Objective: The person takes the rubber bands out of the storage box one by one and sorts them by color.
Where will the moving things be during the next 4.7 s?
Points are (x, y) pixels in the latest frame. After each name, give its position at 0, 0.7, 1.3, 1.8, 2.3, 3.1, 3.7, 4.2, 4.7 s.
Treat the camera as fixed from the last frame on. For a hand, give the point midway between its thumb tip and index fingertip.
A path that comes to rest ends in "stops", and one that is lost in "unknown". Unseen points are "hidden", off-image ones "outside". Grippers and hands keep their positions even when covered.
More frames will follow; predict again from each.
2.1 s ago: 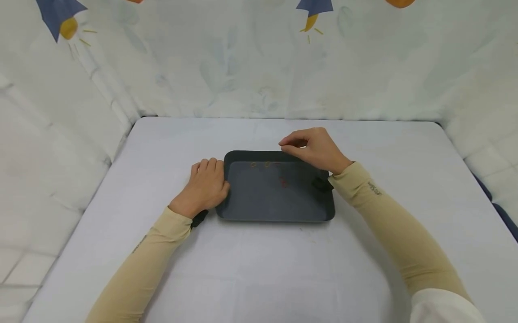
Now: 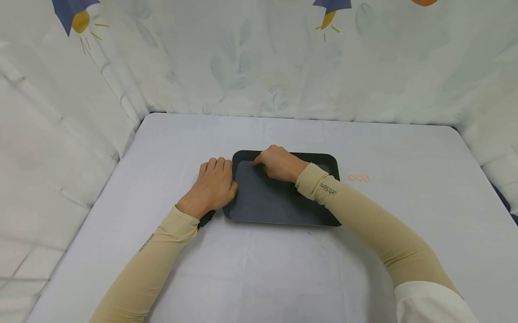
orange rubber band: hidden hidden hidden hidden hidden hidden (267, 177) (272, 176) (284, 176)
right hand: (248, 167) (253, 168) (257, 170) (257, 174) (256, 173) (257, 176) (259, 177) (267, 177) (278, 176)

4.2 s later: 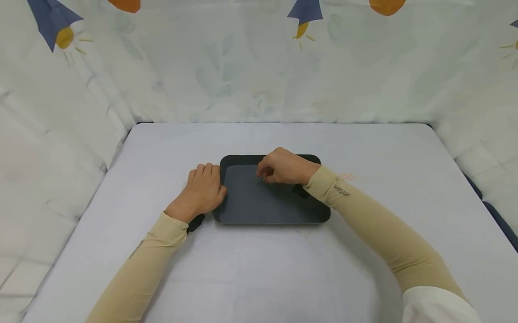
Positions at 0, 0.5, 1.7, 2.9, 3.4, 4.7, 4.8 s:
orange rubber band: (259, 179) (269, 178) (304, 175) (345, 170) (353, 170) (355, 174) (355, 174)
right hand: (253, 180) (263, 178) (296, 175) (328, 159) (336, 158) (347, 166) (348, 168)

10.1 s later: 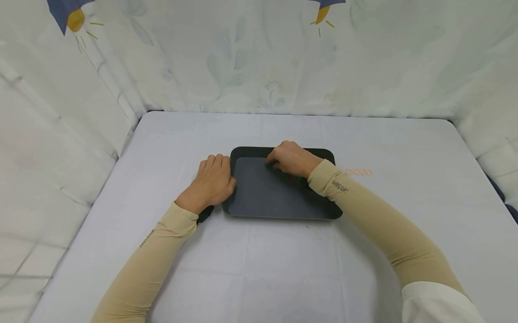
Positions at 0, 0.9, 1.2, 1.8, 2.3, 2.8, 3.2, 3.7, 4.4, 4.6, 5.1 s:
orange rubber band: hidden hidden (269, 161) (273, 161) (279, 162) (289, 160) (307, 157) (332, 155) (362, 149) (371, 149) (379, 151)
right hand: (262, 166) (262, 162) (263, 161) (267, 163) (272, 163) (283, 158) (301, 155) (328, 153) (360, 147) (368, 146) (376, 147)

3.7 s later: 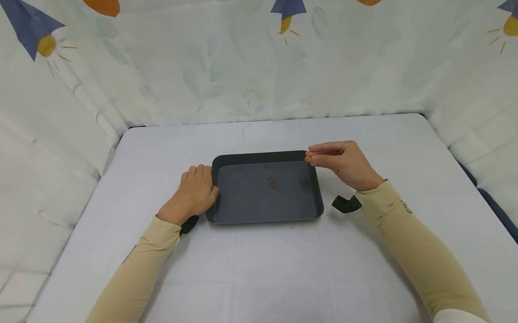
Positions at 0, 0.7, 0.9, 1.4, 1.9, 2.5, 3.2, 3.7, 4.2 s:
orange rubber band: (308, 156) (337, 148) (346, 147) (354, 149) (353, 155) (355, 167) stops
right hand: (304, 155) (335, 146) (342, 145) (351, 145) (350, 152) (350, 163) stops

